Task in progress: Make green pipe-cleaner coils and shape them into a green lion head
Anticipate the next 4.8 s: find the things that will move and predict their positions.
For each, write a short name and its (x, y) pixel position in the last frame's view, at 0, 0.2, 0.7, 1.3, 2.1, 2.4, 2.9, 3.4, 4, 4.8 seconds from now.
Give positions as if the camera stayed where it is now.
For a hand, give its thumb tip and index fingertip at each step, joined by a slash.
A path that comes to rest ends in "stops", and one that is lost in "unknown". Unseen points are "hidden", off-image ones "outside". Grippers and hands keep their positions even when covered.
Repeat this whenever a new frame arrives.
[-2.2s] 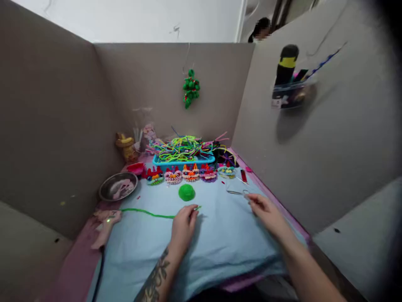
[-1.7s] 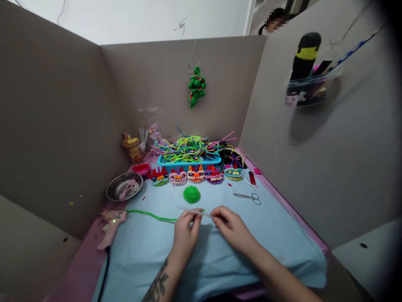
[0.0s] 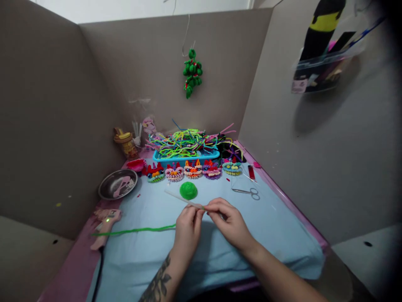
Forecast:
green pipe cleaner: (157, 229) (154, 233) (154, 227) (167, 195) (165, 198) (163, 191) (164, 197) (163, 197) (196, 163) (191, 153)
translucent glue stick: (188, 201) (189, 205) (196, 196) (201, 209) (196, 194) (200, 205) (196, 173) (201, 181) (183, 171) (182, 149)
left hand: (201, 211)/(204, 213) (202, 214)/(206, 216) (200, 212)/(201, 215) (202, 206)/(202, 210) (197, 204)/(198, 205) (197, 205)/(196, 207) (198, 184)/(201, 184) (196, 185)/(196, 188) (194, 160)/(193, 166) (188, 155)/(190, 157)
right hand: (210, 212)/(203, 212) (207, 214)/(202, 212) (209, 203)/(207, 206) (206, 212)/(203, 217) (205, 199)/(205, 203) (204, 207)/(200, 211) (204, 180)/(204, 185) (204, 182)/(204, 186) (198, 161)/(198, 165) (191, 151)/(196, 157)

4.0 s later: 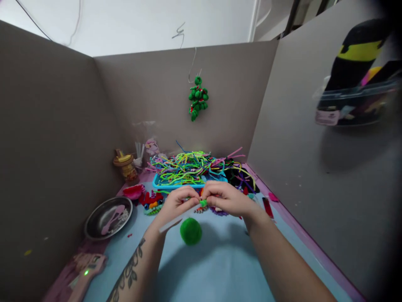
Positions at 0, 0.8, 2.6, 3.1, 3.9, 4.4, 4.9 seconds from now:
green pipe cleaner: (203, 203) (196, 185) (190, 186) (190, 187) (197, 193) (199, 188) (199, 187)
translucent glue stick: (185, 215) (186, 180) (185, 185) (186, 186) (186, 186) (188, 182) (189, 186)
left hand: (200, 199)/(199, 206) (193, 188)/(194, 190) (187, 183)/(186, 190) (188, 185)/(187, 190) (194, 193)/(196, 196) (193, 189)/(196, 191) (195, 190)/(197, 191)
right hand: (206, 200)/(205, 207) (197, 184)/(202, 190) unknown

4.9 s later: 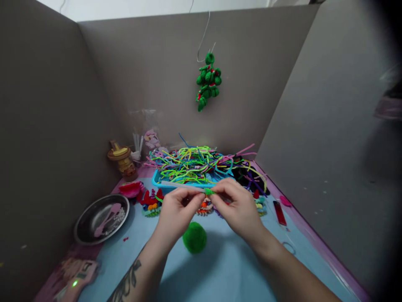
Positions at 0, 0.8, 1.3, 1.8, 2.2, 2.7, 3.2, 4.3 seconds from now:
green pipe cleaner: (208, 192) (205, 192) (207, 194) (205, 194) (205, 194) (209, 188) (208, 187) (168, 177)
translucent glue stick: (196, 190) (189, 187) (193, 190) (190, 188) (189, 187) (196, 181) (194, 184) (153, 180)
left hand: (204, 196)/(205, 196) (202, 192)/(202, 190) (203, 195)/(205, 195) (202, 192)/(202, 195) (201, 192)/(201, 192) (203, 194)/(203, 195) (206, 193)/(205, 193) (159, 181)/(159, 182)
right hand: (213, 193)/(211, 198) (211, 195)/(208, 194) (211, 195)/(210, 196) (210, 196)/(206, 200) (209, 194)/(205, 196) (215, 189)/(213, 194) (217, 189)/(212, 191) (201, 199)/(206, 181)

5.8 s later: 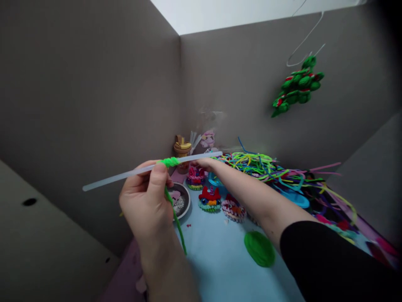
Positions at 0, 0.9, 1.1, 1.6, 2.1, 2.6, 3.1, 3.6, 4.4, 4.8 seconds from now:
green pipe cleaner: (168, 164) (251, 175) (336, 220) (318, 208) (312, 200) (314, 201) (314, 201) (306, 214) (302, 199) (310, 201)
translucent glue stick: (157, 166) (237, 170) (314, 207) (296, 199) (292, 190) (293, 194) (296, 190) (293, 196) (285, 191) (290, 192)
left hand: (161, 163)/(160, 165) (248, 174)/(246, 176) (335, 215)/(334, 216) (321, 210)/(319, 212) (317, 208)/(308, 205) (319, 206)/(308, 208) (332, 207)/(313, 205) (326, 204)/(308, 203) (295, 197)/(291, 194) (311, 206)/(307, 200)
right hand: (189, 163)/(190, 164) (282, 175)/(266, 168) (331, 225)/(308, 203) (324, 210)/(308, 209) (322, 201)/(313, 204) (322, 203)/(314, 205) (325, 202)/(316, 200) (320, 204)/(315, 204) (322, 210)/(310, 200) (317, 207)/(311, 212)

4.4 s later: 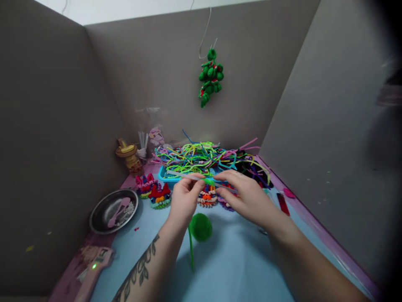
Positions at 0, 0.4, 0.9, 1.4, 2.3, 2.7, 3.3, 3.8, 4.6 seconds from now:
left hand: (204, 181)/(204, 178) (211, 186)/(211, 182) (209, 186)/(211, 184) (213, 187)/(210, 183) (206, 183)/(207, 181) (209, 185)/(209, 182) (211, 186)/(211, 184) (209, 184)/(207, 184) (208, 185)/(208, 178)
right hand: (218, 187)/(213, 181) (217, 185)/(215, 190) (220, 183)/(217, 186) (220, 183)/(218, 186) (213, 188)/(208, 183) (218, 183)/(216, 188) (220, 183)/(217, 185) (218, 186)/(217, 190) (217, 186)/(212, 189)

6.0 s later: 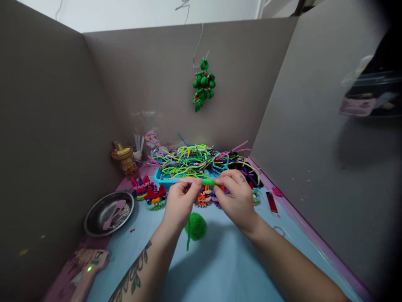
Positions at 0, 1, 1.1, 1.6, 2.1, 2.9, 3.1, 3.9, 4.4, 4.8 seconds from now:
translucent glue stick: (193, 180) (201, 174) (201, 172) (201, 175) (200, 180) (195, 180) (190, 179) (196, 171) (195, 178) (195, 178)
left hand: (203, 181)/(204, 185) (206, 187)/(207, 179) (205, 187)/(207, 182) (208, 189)/(209, 185) (210, 190)/(210, 185) (199, 181)/(199, 184) (193, 178)/(194, 178) (200, 184)/(202, 179) (204, 185)/(204, 184) (204, 185)/(205, 183)
right hand: (218, 182)/(214, 186) (214, 182)/(216, 191) (215, 180)/(217, 190) (215, 179)/(215, 186) (215, 183)/(217, 186) (207, 191)/(209, 186) (207, 190)/(206, 181) (212, 182)/(206, 182) (212, 183)/(208, 186) (213, 183)/(210, 186)

